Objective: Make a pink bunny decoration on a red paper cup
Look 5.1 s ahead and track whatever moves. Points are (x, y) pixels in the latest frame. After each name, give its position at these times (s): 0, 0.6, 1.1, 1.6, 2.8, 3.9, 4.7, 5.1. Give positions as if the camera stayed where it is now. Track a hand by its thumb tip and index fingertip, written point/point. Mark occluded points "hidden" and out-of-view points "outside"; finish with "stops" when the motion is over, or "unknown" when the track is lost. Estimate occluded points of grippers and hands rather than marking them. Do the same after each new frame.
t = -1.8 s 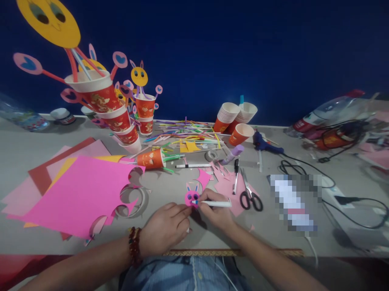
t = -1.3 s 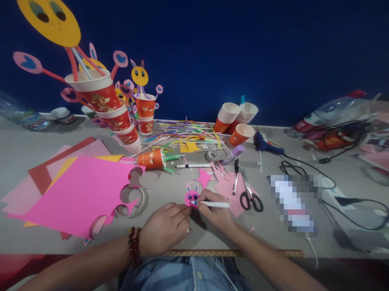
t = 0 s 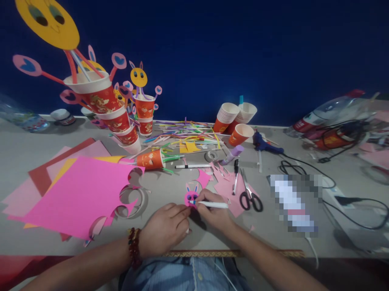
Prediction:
white marker with blue band: (210, 205) (238, 208) (253, 260) outside hidden hidden (233, 161) hidden
left hand: (188, 229)/(187, 225) (186, 224)/(188, 225) (195, 227)/(192, 224) (210, 280)/(189, 252) (205, 206)/(232, 201) (188, 171)/(189, 170) (186, 173)/(189, 167) (184, 173)/(187, 174)
right hand: (200, 203)/(200, 208) (213, 197)/(216, 201) (206, 224)/(209, 229) (212, 246)/(220, 263) (220, 199)/(218, 217) (200, 165)/(202, 181) (211, 186)/(216, 193) (216, 186)/(216, 193)

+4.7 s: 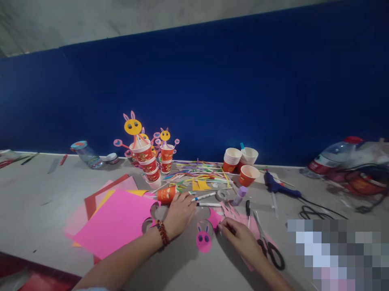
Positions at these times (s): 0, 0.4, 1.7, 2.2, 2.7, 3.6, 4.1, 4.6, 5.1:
white marker with blue band: (203, 196) (206, 196) (195, 198) stops
white marker with red end: hidden hidden hidden (216, 169) (216, 166) (219, 165) (232, 158) (226, 183) (217, 197)
right hand: (219, 224)/(224, 234) (223, 225)/(224, 233) (218, 222)/(222, 232) (213, 215)/(217, 226) (211, 198)/(211, 200) (217, 159)/(217, 165) (226, 154)/(229, 149) (214, 177)/(216, 186) (204, 191)/(206, 202)

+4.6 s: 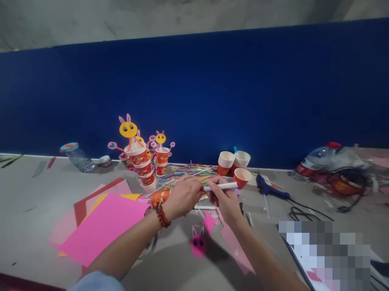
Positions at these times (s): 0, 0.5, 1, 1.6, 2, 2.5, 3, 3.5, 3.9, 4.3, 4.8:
white marker with red end: (220, 187) (212, 200) (210, 205) (253, 182) (215, 176) (152, 147) (143, 149) (161, 120) (213, 183) (221, 246) (233, 254)
red paper cup with yellow bunny head and straw arms: (136, 150) (136, 150) (136, 150) (136, 150) (136, 150) (134, 151) (134, 152) (143, 122) (188, 178) (198, 243) (199, 245)
left hand: (203, 190)/(200, 194) (194, 209)/(192, 212) (191, 215)/(184, 233) (162, 209)/(156, 232) (116, 186)/(121, 181) (124, 167)/(123, 165) (144, 170)/(137, 166) (144, 169)/(135, 165) (122, 174)/(127, 176) (181, 200)/(188, 201) (192, 207)/(181, 218)
right hand: (209, 181)/(211, 189) (199, 195)/(201, 205) (196, 201)/(200, 213) (235, 176)/(240, 192) (204, 171)/(198, 165) (151, 157)/(137, 147) (145, 156)/(132, 153) (151, 128)/(145, 124) (201, 186)/(196, 183) (209, 248)/(203, 248) (218, 251)/(208, 228)

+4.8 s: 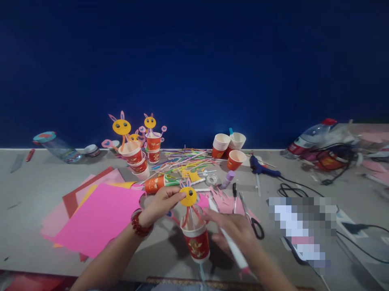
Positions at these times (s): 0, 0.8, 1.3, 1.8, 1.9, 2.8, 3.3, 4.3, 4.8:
white marker with red end: (229, 236) (216, 208) (213, 211) (212, 210) (212, 210) (214, 210) (216, 210) (207, 217) (207, 216)
right hand: (212, 234)/(203, 213) (205, 204)/(204, 205) (204, 206)/(201, 206) (203, 205)/(202, 206) (203, 205)/(202, 207) (205, 204)/(203, 207) (206, 204)/(205, 207) (199, 210)/(195, 210) (199, 210)/(195, 209)

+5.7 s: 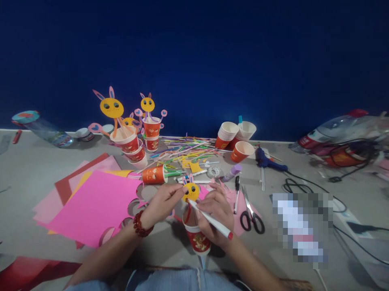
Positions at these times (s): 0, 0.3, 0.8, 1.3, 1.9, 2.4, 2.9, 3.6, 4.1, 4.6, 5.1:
white marker with red end: (210, 219) (210, 219) (210, 217) (211, 217) (245, 208) (221, 227) (206, 192) (142, 147) (139, 150) stops
red paper cup with yellow bunny head and straw arms: (196, 225) (196, 225) (196, 224) (195, 224) (197, 225) (193, 221) (174, 185) (75, 99) (106, 117) (108, 120) (111, 121)
left hand: (186, 187)/(177, 199) (186, 188)/(177, 199) (186, 188)/(177, 200) (186, 188)/(177, 200) (185, 187)/(176, 200) (174, 182)/(176, 188) (172, 222)/(166, 181) (100, 122)/(79, 107) (117, 134)/(102, 123) (118, 137)/(106, 125) (119, 138)/(107, 124)
right hand: (202, 211)/(198, 212) (202, 211)/(197, 211) (201, 210)/(196, 209) (202, 209)/(197, 208) (234, 200)/(225, 187) (200, 237)/(207, 210) (177, 209)/(188, 173) (135, 157)/(126, 139) (132, 158)/(124, 145) (131, 160)/(123, 146) (134, 163)/(123, 147)

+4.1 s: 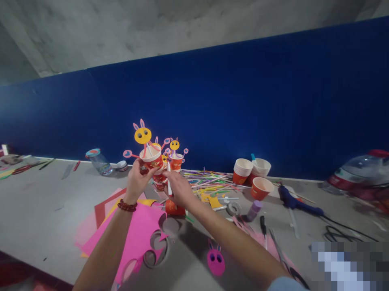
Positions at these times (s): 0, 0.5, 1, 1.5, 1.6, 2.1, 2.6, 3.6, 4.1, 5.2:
white marker with red end: (170, 179) (169, 181) (169, 181) (169, 182) (169, 182) (168, 183) (193, 202) (224, 256) outside outside
left hand: (157, 167)/(148, 159) (157, 169)/(150, 161) (158, 170)/(150, 160) (157, 166)/(150, 161) (156, 166)/(151, 161) (153, 165)/(139, 153) (132, 175)/(129, 171) (212, 248)/(227, 221) unknown
right hand: (164, 186)/(160, 175) (163, 188)/(159, 176) (165, 190)/(159, 177) (165, 190)/(160, 177) (165, 190)/(159, 177) (167, 193)/(159, 177) (186, 206)/(179, 192) unknown

